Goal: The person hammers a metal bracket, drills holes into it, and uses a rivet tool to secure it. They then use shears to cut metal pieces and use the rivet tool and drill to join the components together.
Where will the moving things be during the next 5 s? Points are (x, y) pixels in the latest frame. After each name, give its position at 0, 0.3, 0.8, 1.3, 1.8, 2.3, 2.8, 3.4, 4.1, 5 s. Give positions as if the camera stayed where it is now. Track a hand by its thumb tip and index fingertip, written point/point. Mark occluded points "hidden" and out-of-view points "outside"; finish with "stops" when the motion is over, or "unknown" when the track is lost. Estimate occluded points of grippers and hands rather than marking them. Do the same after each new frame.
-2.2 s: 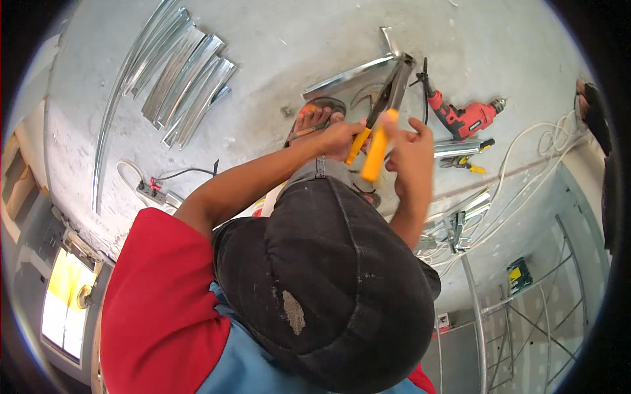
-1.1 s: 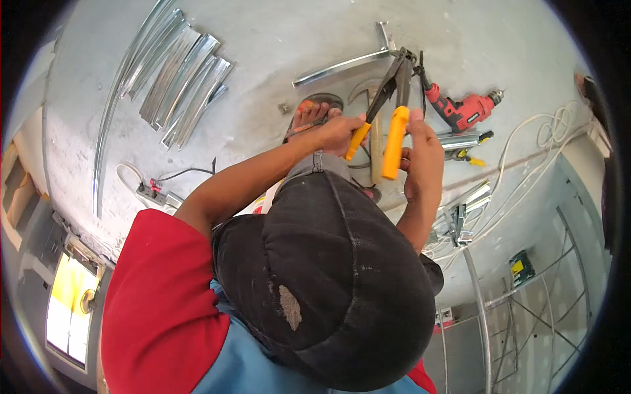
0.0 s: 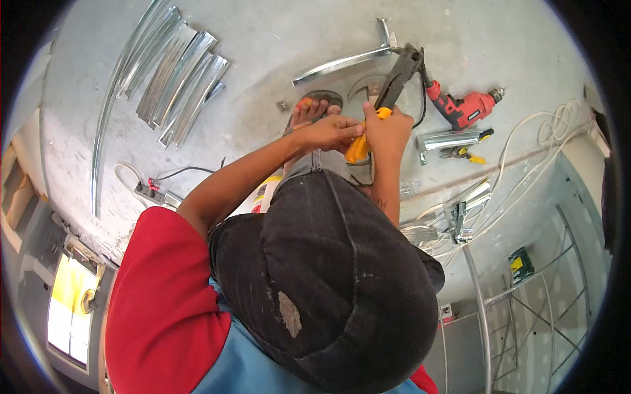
yellow-handled rivet tool: (386, 98) (398, 97) (382, 95) (379, 96) (419, 157) (465, 215) (409, 365) (373, 350) (374, 356) (363, 352)
L-shaped metal bracket: (348, 61) (348, 61) (348, 61) (348, 61) (431, 81) (524, 250) outside outside (410, 393) (396, 362)
left hand: (362, 125)/(371, 133) (361, 125)/(362, 133) (354, 125)/(356, 127) (349, 156)/(348, 139) (387, 99)/(385, 54) (479, 168)/(485, 143) (463, 336)/(476, 329) (450, 339)/(468, 323) (398, 340)/(418, 329) (386, 300)/(401, 295)
right hand: (366, 102)/(386, 111) (410, 113)/(403, 122) (364, 87)/(354, 101) (353, 92)/(357, 106) (395, 151)/(390, 155) (442, 215)/(434, 208) (389, 373)/(400, 362) (359, 357)/(362, 347) (356, 362)/(358, 354) (345, 362)/(346, 352)

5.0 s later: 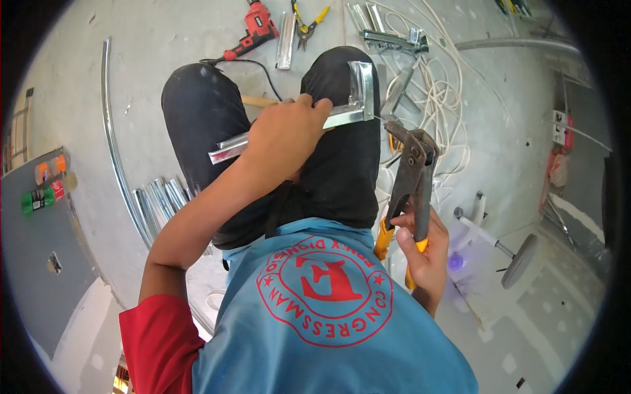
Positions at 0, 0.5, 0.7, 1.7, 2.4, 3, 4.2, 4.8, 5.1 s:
yellow-handled rivet tool: (409, 192) (410, 190) (411, 185) (403, 183) (407, 187) (408, 186) (397, 188) (401, 187) (395, 194)
L-shaped metal bracket: (320, 120) (322, 120) (324, 120) (319, 121) (314, 123) (312, 123) (308, 123) (295, 128) (295, 128)
left hand: (320, 128)/(315, 108) (311, 128)/(314, 109) (311, 128)/(315, 109) (305, 139)/(313, 110) (311, 125)/(314, 109) (314, 123)/(315, 110) (312, 122)/(315, 108) (382, 232)/(385, 213) (383, 230)/(379, 220)
right hand: (400, 228)/(400, 219) (401, 231)/(401, 220) (403, 226)/(402, 217) (400, 222)/(399, 215) (406, 230)/(404, 220) (406, 231)/(403, 224) (393, 229)/(398, 204) (409, 238)/(417, 192) (418, 249)/(414, 211)

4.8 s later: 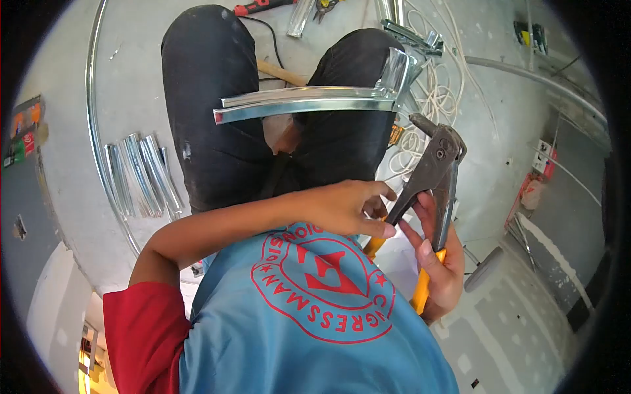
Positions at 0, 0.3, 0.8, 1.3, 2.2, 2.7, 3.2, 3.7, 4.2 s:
yellow-handled rivet tool: (428, 189) (421, 192) (407, 183) (383, 176) (455, 194) (329, 213) (333, 200) stops
L-shaped metal bracket: (320, 100) (320, 100) (320, 100) (320, 100) (343, 100) (346, 37) (429, 104) (375, 61) (438, 23)
left hand: (388, 227)/(389, 207) (385, 223)/(379, 212) (382, 211)/(380, 205) (377, 193)/(390, 192) (326, 117)/(354, 81) (368, 100)/(360, 11) (408, 172)/(475, 76) (356, 76)/outside (429, 103)/outside
right hand: (427, 240)/(431, 194) (433, 251)/(427, 212) (376, 214)/(383, 192) (372, 203)/(396, 191) (462, 219)/(454, 218) (351, 243)/(361, 238) (462, 172)/(503, 122) (419, 164)/(499, 114) unknown

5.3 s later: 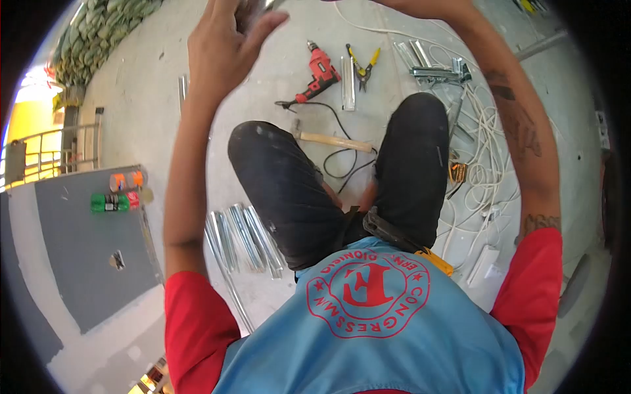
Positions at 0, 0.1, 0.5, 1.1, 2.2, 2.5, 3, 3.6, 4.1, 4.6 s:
yellow-handled rivet tool: (404, 244) (404, 244) (404, 244) (423, 131) (323, 127) stops
L-shaped metal bracket: (254, 10) (251, 20) (258, 142) (253, 151) (261, 157) (258, 163) (260, 167) (258, 151) stops
red electric drill: (321, 71) (321, 71) (321, 71) (321, 71) (321, 71) (320, 70) (319, 56) (320, 76) (285, 116) (283, 119)
left hand: (285, 20)/outside (264, 27)/outside (258, 138)/(252, 134) (258, 130)/(241, 141) (274, 146)/(256, 147) (272, 147)/(256, 148) (280, 155)/(263, 152) (278, 136)/(260, 135) (279, 138)/(267, 137) unknown
right hand: outside (301, 18)/outside (400, 185)/(414, 177) (414, 151)/(414, 161) (334, 110)/(343, 99) (316, 76)/(315, 94) (317, 53)/(309, 59) (317, 83)/(323, 78) (287, 128)/(289, 107) (288, 131)/(285, 108)

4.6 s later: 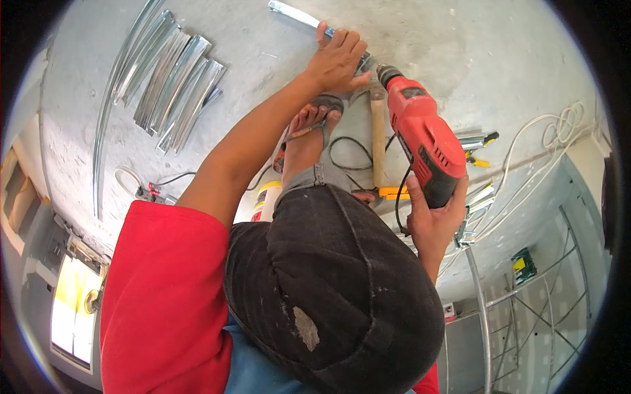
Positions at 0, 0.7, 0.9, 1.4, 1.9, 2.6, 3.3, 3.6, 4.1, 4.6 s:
L-shaped metal bracket: (328, 31) (328, 31) (329, 31) (328, 29) (328, 29) (328, 31) (329, 29) (328, 29) (319, 33) (311, 36)
red electric drill: (424, 133) (424, 110) (414, 105) (419, 102) (417, 100) (397, 102) (390, 96) (444, 110) (497, 134) (478, 103)
right hand: (409, 177)/(447, 153) (415, 141)/(449, 98) (407, 140)/(434, 87) (410, 134)/(441, 92) (406, 134)/(438, 91) (402, 142)/(412, 79) (396, 127)/(394, 71) (445, 156)/(473, 92) (507, 158)/(492, 123) (486, 114)/(481, 97)

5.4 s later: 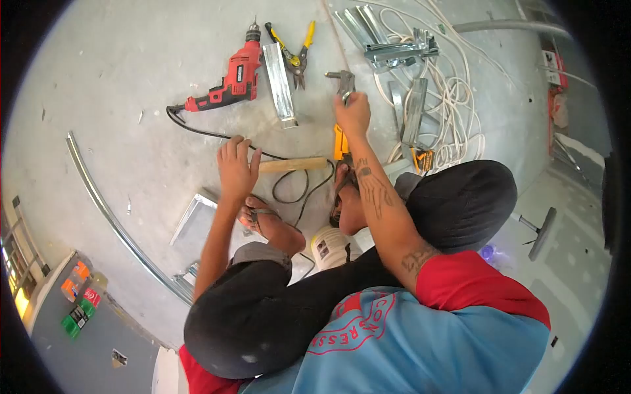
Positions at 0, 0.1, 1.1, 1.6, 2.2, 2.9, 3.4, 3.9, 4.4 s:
yellow-handled rivet tool: (343, 113) (344, 114) (557, 169) (527, 324) (486, 363) (197, 343) (219, 213) (219, 218) (215, 216)
small metal rivet: hidden hidden (349, 67) hidden (570, 254) hidden hidden hidden hidden
left hand: (256, 148)/(246, 137) (266, 147)/(260, 133) (351, 64)/(351, 63) unknown
right hand: (333, 94)/(348, 96) (333, 112)/(350, 114) (560, 200)/(544, 159) (538, 265)/(517, 263) (513, 287)/(480, 313) (232, 156)/(96, 135) (218, 206)/(224, 201) (217, 211)/(224, 205) (216, 212)/(219, 197)

